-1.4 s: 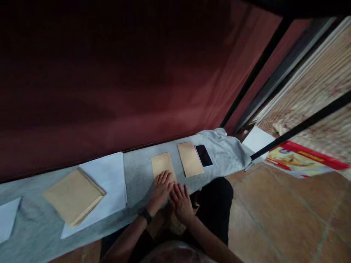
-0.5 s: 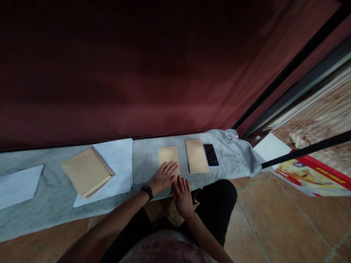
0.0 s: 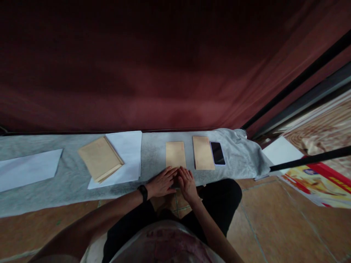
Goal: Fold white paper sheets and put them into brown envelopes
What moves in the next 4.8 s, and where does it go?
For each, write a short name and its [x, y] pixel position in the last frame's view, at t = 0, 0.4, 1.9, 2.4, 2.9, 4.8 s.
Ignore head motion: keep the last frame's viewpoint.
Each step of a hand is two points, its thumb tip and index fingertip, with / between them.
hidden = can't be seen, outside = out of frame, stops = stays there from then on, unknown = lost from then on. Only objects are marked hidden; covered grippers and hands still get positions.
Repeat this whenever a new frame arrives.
brown envelope: [176, 158] [176, 158] [177, 156] [182, 155] hidden [203, 153]
left hand: [176, 192]/[180, 178] [174, 196]/[179, 181] [170, 179]/[175, 172] [170, 178]/[175, 170] [165, 180]/[173, 173] [142, 172]/[136, 164]
right hand: [180, 179]/[178, 169] [177, 169]/[178, 160] [184, 172]/[184, 172] [186, 167]/[184, 175] unknown

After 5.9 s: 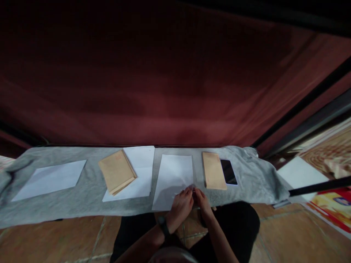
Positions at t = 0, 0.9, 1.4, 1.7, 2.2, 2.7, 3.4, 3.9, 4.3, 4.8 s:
white paper sheet: [174, 181] [179, 175] [178, 177] [178, 177] [178, 177] [178, 177] [180, 180] [180, 180] [179, 180] [179, 175]
left hand: [190, 198]/[193, 191] [180, 187]/[184, 176] [177, 171]/[175, 162] [187, 167]/[187, 159] [175, 167]/[173, 159] [173, 205]/[178, 193] [168, 203]/[174, 202] [163, 188]/[162, 179] [163, 188]/[165, 187] [164, 184]/[163, 184]
right hand: [195, 188]/[191, 191] [183, 185]/[182, 176] [185, 185]/[188, 175] [184, 185]/[188, 174] [183, 184]/[188, 174] [187, 187]/[189, 177] [200, 206]/[195, 192] [198, 189]/[195, 187] [196, 190]/[192, 186] [196, 186]/[195, 187]

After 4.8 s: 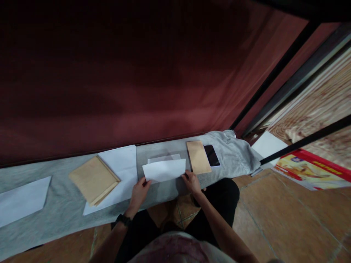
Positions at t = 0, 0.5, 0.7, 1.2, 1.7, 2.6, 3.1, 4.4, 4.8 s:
left hand: [150, 181]/[150, 182] [149, 182]/[144, 172] [149, 182]/[146, 173] [150, 183]/[148, 173] [148, 182]/[148, 174] [162, 177]/[162, 167] [163, 176]/[162, 166] unknown
right hand: [183, 176]/[182, 177] [184, 177]/[183, 169] [183, 177]/[183, 169] [178, 177]/[177, 170] [163, 179]/[164, 169] [167, 169]/[168, 161] [167, 168]/[168, 160] [171, 168]/[174, 160] [172, 168]/[174, 160]

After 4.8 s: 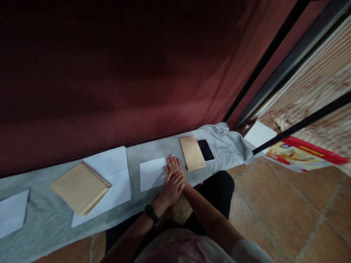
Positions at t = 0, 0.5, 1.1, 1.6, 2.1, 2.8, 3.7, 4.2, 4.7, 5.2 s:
white paper sheet: [158, 173] [158, 173] [158, 173] [158, 173] [158, 173] [158, 173] [158, 172] [161, 158] [160, 170] [160, 170]
left hand: [183, 185]/[186, 179] [191, 207]/[197, 193] [155, 178]/[152, 168] [151, 179]/[148, 169] [165, 171]/[162, 162] [151, 175]/[147, 166] [145, 178]/[142, 173] [151, 172]/[148, 168] [149, 178]/[143, 168] [149, 178]/[147, 169]
right hand: [166, 167]/[167, 159] [166, 167]/[167, 158] [166, 167]/[167, 158] [161, 175]/[163, 164] [168, 174]/[171, 163] [157, 177]/[159, 166] [163, 181]/[165, 169] [171, 161]/[167, 161] [179, 174]/[177, 169] [165, 180]/[165, 170]

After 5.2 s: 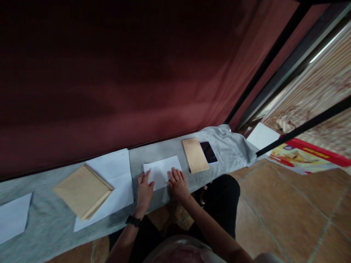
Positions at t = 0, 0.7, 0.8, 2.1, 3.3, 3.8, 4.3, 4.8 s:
left hand: [152, 181]/[150, 171] [164, 183]/[162, 172] [163, 184]/[160, 172] [160, 175]/[158, 166] [161, 175]/[158, 166] [172, 187]/[168, 175] [163, 192]/[161, 179] [162, 192]/[161, 180]
right hand: [168, 183]/[168, 173] [170, 180]/[171, 169] [171, 180]/[173, 169] [165, 169]/[167, 159] [175, 182]/[178, 170] [176, 182]/[178, 170] [172, 183]/[173, 171] [170, 187]/[171, 175]

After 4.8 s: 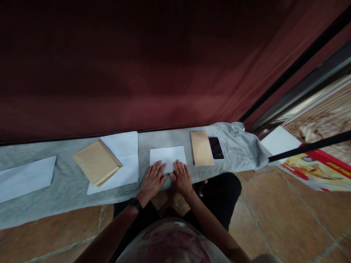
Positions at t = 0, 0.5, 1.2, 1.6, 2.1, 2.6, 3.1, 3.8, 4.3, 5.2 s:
left hand: [165, 177]/[165, 166] [165, 177]/[165, 165] [170, 176]/[171, 165] [164, 176]/[162, 164] [166, 175]/[165, 163] [167, 174]/[166, 162] [160, 172]/[158, 161] [166, 163]/[166, 153] [161, 163]/[158, 152] [161, 162]/[157, 154]
right hand: [172, 174]/[174, 163] [180, 173]/[183, 163] [173, 173]/[174, 163] [178, 172]/[179, 162] [173, 170]/[174, 161] [172, 168]/[172, 158] [177, 166]/[180, 157] [170, 161]/[172, 152] [176, 159]/[180, 151] [174, 157]/[178, 149]

